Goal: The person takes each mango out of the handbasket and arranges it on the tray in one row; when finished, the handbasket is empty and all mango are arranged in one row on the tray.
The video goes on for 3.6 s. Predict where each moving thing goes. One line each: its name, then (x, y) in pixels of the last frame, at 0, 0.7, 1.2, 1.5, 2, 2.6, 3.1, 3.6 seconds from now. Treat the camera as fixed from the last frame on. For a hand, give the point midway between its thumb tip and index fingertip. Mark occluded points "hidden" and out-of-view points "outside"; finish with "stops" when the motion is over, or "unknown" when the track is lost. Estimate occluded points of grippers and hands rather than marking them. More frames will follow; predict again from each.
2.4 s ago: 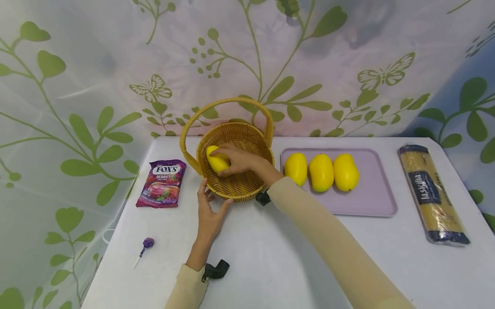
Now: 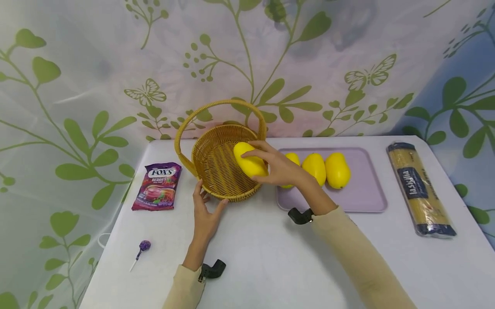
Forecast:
yellow mango: (250, 160) (298, 158) (330, 156) (341, 158) (357, 159) (364, 163) (360, 166) (357, 167)
right hand: (251, 168) (299, 168) (332, 164) (342, 164) (358, 164) (363, 166) (359, 167) (356, 168)

